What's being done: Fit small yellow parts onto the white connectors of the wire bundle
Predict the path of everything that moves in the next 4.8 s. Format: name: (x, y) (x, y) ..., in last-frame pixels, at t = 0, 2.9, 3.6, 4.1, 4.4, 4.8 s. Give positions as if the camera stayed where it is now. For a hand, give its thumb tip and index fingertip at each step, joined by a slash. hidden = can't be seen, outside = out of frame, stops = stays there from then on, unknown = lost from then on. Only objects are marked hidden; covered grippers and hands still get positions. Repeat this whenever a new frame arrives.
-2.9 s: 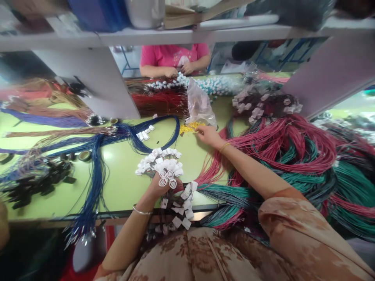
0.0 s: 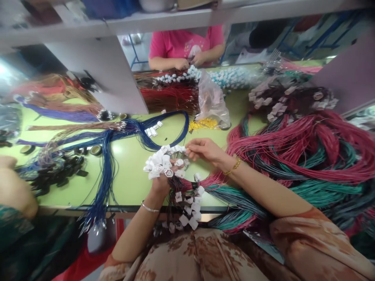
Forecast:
small yellow part: hidden (192, 132) (178, 153) (180, 152) (179, 153) (179, 155)
left hand: (180, 166)/(175, 164) (176, 162)/(171, 167) (182, 168)/(169, 150) (176, 162)/(172, 160) (173, 162)/(170, 161) (176, 164)/(172, 161)
right hand: (186, 149)/(187, 149) (191, 134)/(195, 135) (178, 157)/(180, 154) (181, 154)/(183, 153) (181, 157)/(181, 154) (181, 158)/(181, 156)

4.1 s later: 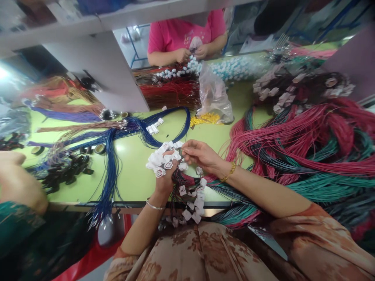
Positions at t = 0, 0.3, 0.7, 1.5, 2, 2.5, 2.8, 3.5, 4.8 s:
left hand: (177, 159)/(174, 157) (174, 159)/(172, 157) (177, 160)/(173, 157) (180, 161)/(170, 157) (179, 161)/(167, 156) (180, 160)/(169, 157) (180, 160)/(169, 157) (175, 158)/(173, 156) (180, 165)/(181, 165)
right hand: (182, 150)/(184, 149) (182, 153)/(182, 150) (182, 154)/(182, 152) (183, 156)/(186, 154) (182, 155)/(185, 156) (183, 154)/(183, 156) (182, 154)/(180, 159) (180, 186)/(176, 186) (196, 127)/(197, 128)

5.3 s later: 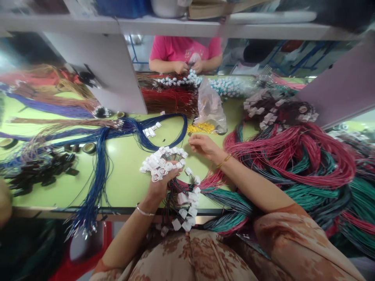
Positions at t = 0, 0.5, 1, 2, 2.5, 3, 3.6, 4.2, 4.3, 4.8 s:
small yellow part: (190, 141) (182, 156) (179, 157) (177, 159) hidden hidden hidden hidden hidden hidden
small yellow part: hidden hidden hidden hidden hidden hidden (190, 130) (190, 133) (190, 135) (181, 161)
right hand: (188, 143)/(191, 142) (182, 159)/(183, 156) (181, 160)/(180, 159) (177, 161)/(181, 160) (174, 166)/(173, 161) (175, 190)/(176, 190) (193, 133)/(193, 135) (191, 133)/(192, 134) (190, 137)/(190, 137) (181, 163)/(182, 163)

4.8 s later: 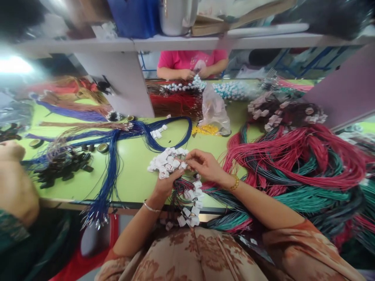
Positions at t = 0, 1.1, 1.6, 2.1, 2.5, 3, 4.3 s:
small flat black tool: hidden hidden hidden (194, 130) (201, 130) (203, 132) (203, 132)
left hand: (185, 169)/(182, 163) (188, 170)/(183, 165) (184, 167)/(180, 166) (181, 165)/(179, 166) (181, 161)/(182, 166) (181, 165)/(180, 164) (183, 167)/(179, 162)
right hand: (186, 161)/(187, 161) (189, 164)/(192, 163) (187, 175)/(178, 170) (193, 132)/(191, 126) (201, 140)/(198, 140) (215, 159)/(215, 158) (187, 162)/(185, 164)

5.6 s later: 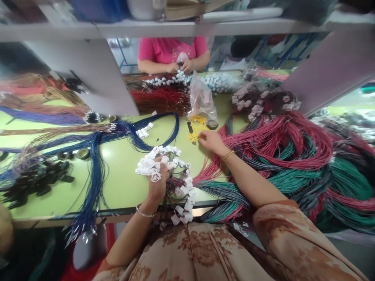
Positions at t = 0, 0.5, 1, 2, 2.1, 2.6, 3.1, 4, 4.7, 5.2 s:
small yellow part: (198, 137) (196, 134) (175, 155) (175, 158) (175, 158) hidden hidden hidden hidden hidden
right hand: (201, 140)/(199, 140) (196, 137)/(197, 135) (174, 157)/(175, 155) (176, 161)/(179, 157) (176, 161)/(179, 157) (175, 169)/(168, 163) (202, 138)/(202, 137) (176, 162)/(171, 168) (177, 163)/(175, 167) (170, 172)/(164, 164)

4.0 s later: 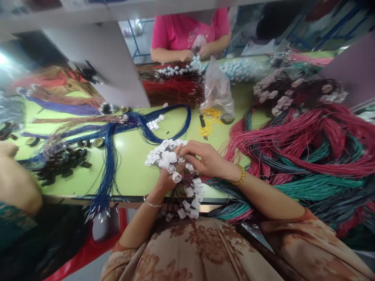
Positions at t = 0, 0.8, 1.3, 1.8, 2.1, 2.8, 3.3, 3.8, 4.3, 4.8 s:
small yellow part: hidden hidden hidden hidden hidden (212, 129) (187, 146) (184, 153) (186, 151) (185, 154)
left hand: (187, 163)/(185, 161) (188, 164)/(183, 158) (181, 158)/(179, 163) (193, 166)/(184, 166) (189, 168)/(181, 165) (181, 160)/(181, 157) stops
right hand: (186, 156)/(181, 162) (187, 157)/(184, 161) (179, 166)/(173, 158) (183, 207)/(179, 199) (206, 152)/(202, 154) (213, 127)/(214, 128) (189, 149)/(187, 146) (187, 155)/(184, 156) (187, 155)/(188, 153) (187, 159)/(184, 155)

